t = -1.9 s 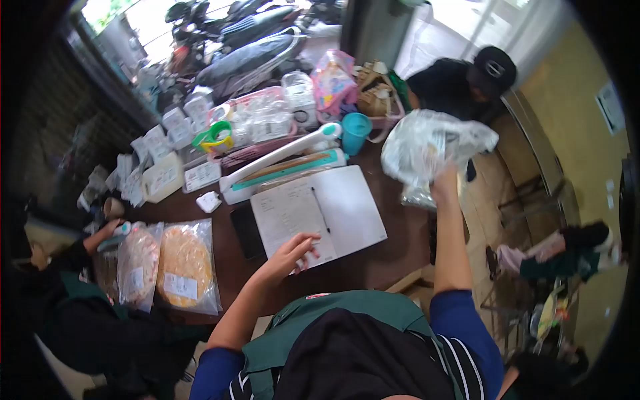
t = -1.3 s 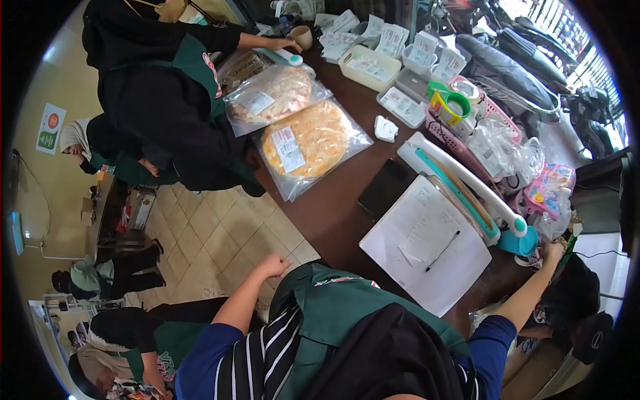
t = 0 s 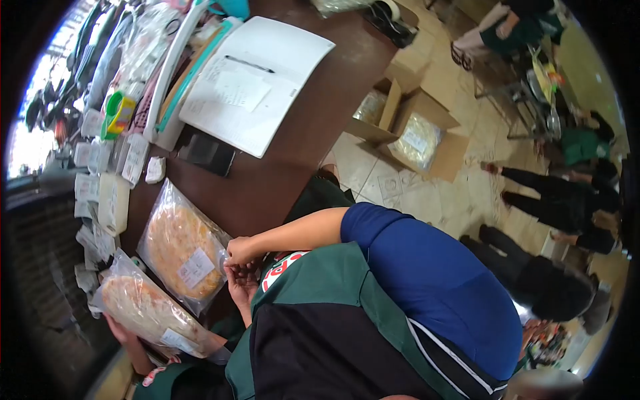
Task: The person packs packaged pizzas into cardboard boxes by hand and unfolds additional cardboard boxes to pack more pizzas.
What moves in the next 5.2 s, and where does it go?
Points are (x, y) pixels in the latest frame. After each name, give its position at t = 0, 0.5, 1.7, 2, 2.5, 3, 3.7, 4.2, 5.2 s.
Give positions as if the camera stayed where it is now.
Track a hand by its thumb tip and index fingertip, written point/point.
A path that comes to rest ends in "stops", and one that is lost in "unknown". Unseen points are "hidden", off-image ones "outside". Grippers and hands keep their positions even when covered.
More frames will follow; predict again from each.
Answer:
bagged pizza with white cheese and red sauce: (152, 314) (152, 314) (175, 266) (157, 287) (166, 272) (183, 259) (195, 271) (234, 262) (410, 226)
bagged pizza with yellow-orange cheese: (183, 248) hidden (237, 263) (198, 277) (207, 300) (208, 374) (122, 284) (162, 238) (176, 241)
left hand: (225, 269)/(231, 264) (208, 253)/(216, 244) (225, 281)/(227, 276) (202, 295)/(201, 293) (209, 338)/(203, 331) outside/(204, 399) (104, 344)/(96, 326) (167, 286)/(166, 283) (371, 217)/(385, 225)
right hand: (225, 265)/(237, 267) (241, 261)/(246, 257) (214, 257)/(223, 255) (148, 295)/(153, 289) (177, 272)/(176, 270) (230, 249)/(238, 244) (241, 284)/(249, 280) (296, 271)/(301, 271) (462, 280)/(458, 280)

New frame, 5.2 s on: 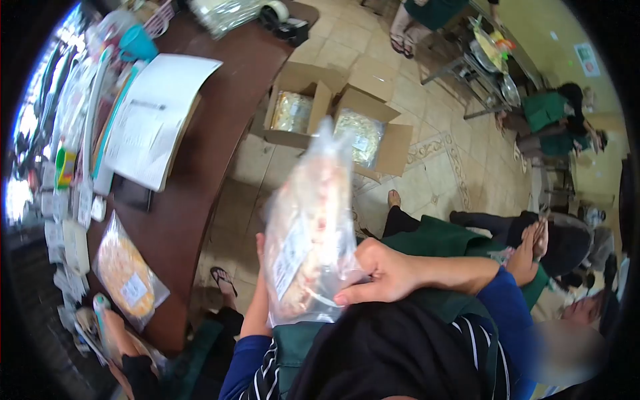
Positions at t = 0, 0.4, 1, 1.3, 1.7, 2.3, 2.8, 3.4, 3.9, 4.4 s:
bagged pizza with white cheese and red sauce: (312, 235) (379, 179) (375, 141) (364, 138) (359, 137) stops
left hand: (288, 230)/(306, 236) (339, 159)/(350, 171) (356, 119)/(354, 124) (354, 122)/(347, 112) (354, 144)/(357, 128) (353, 142)/(357, 125) (341, 177)/(333, 176) (304, 217)/(298, 224) (206, 289)/(202, 288) (139, 283)/(122, 284)
right hand: (342, 301)/(340, 300) (420, 187)/(419, 189) (404, 156)/(404, 157) (387, 170)/(388, 172) (366, 145)/(376, 137) (367, 131)/(375, 124) (358, 189)/(361, 178) (394, 170)/(395, 171) (264, 177)/(273, 167) (188, 227)/(173, 224)

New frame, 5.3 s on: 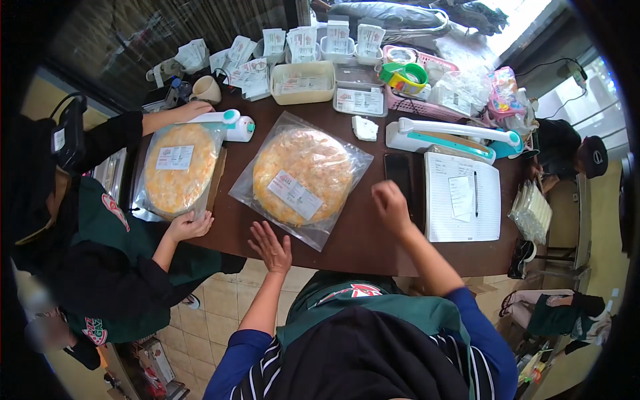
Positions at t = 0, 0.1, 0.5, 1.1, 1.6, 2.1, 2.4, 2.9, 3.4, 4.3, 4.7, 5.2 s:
left hand: (287, 236)/(265, 222) (284, 232)/(261, 218) (283, 232)/(262, 217) (283, 234)/(262, 218) (284, 236)/(265, 219) (299, 251)/(283, 233) (381, 303)/(398, 290) (431, 280)/(453, 275) (427, 272)/(447, 261) (433, 281)/(456, 273) (436, 278)/(454, 270) (416, 322)/(417, 322)
right hand: (375, 196)/(377, 191) (374, 148)/(374, 147) (369, 117)/(369, 115) (365, 125)/(372, 126) (378, 134)/(385, 138) (412, 305)/(415, 307) (430, 330)/(431, 333) (424, 345)/(424, 348) (429, 314)/(429, 316) (423, 297)/(423, 296) (418, 331)/(417, 332) (415, 333)/(415, 333)

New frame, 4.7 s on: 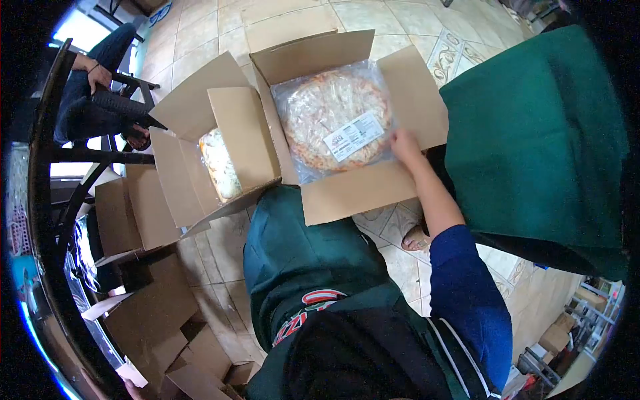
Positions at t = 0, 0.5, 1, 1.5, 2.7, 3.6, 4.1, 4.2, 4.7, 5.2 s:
bagged pizza with white cheese and red sauce: (335, 120) (335, 120) (336, 120) (337, 119) (327, 106) (329, 103) (337, 118) (338, 118) (339, 118) (347, 116)
left hand: (135, 379)/(85, 369) (361, 188)/(359, 183) (375, 168)/(373, 157) (390, 164)/(384, 150) (318, 91)/(309, 96) (322, 91)/(314, 93) (383, 153)/(387, 147) (385, 152)/(388, 146) (385, 151)/(387, 146) (383, 147)/(382, 145)
right hand: (390, 138)/(393, 138) (396, 142)/(398, 142) (397, 139)/(399, 140) (404, 141)/(408, 143) (378, 145)/(379, 145) (315, 175)/(316, 175) (403, 142)/(404, 145) (415, 140)/(415, 142) (408, 183)/(412, 183) (389, 199)/(394, 192)

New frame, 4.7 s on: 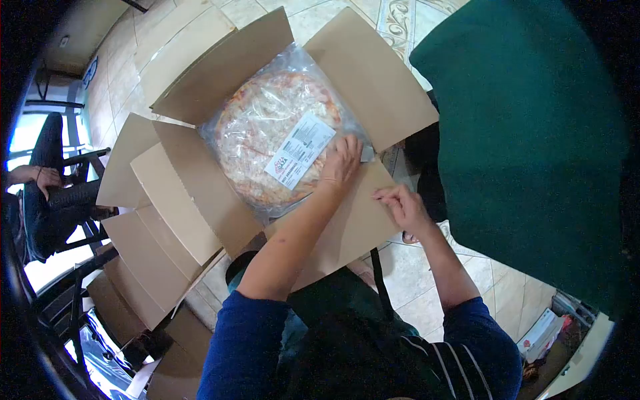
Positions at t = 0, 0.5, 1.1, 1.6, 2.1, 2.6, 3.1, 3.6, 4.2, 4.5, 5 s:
bagged pizza with white cheese and red sauce: (278, 135) (280, 136) (276, 129) (263, 129) (265, 125) (265, 115) (263, 114) (273, 136) (264, 112) stops
left hand: (347, 156)/(348, 150) (339, 160)/(338, 158) (290, 139)/(287, 134) (267, 130)/(265, 129) (257, 124)/(255, 118) (262, 127)/(262, 125) (270, 132)/(270, 127) (305, 227)/(299, 214) (297, 340)/(290, 338) (318, 356)/(310, 345) unknown
right hand: (385, 198)/(389, 197) (370, 209)/(373, 200) (357, 142)/(358, 144) (305, 190)/(305, 189) (262, 201)/(258, 201) (354, 149)/(354, 150) (351, 124)/(352, 126) (320, 125)/(317, 114) (310, 96)/(306, 99) (156, 321)/(162, 328) unknown

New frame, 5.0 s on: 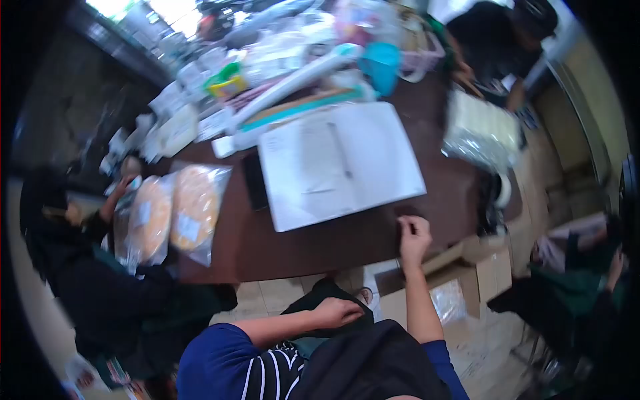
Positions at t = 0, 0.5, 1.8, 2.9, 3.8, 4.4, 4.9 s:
bagged pizza with yellow-orange cheese: (195, 208) (197, 206) (220, 218) (434, 335) (442, 303) stops
left hand: (358, 317)/(359, 314) (199, 261)/(198, 269) (222, 250)/(239, 245) (432, 315)/(431, 313) (439, 304)/(451, 294) (412, 325)/(428, 315) (350, 339)/(352, 323)
right hand: (405, 222)/(405, 223) (408, 209)/(413, 202) (141, 299)/(154, 304) (425, 376)/(424, 374) (445, 308)/(454, 309) (421, 336)/(429, 334) (422, 335)/(424, 341)

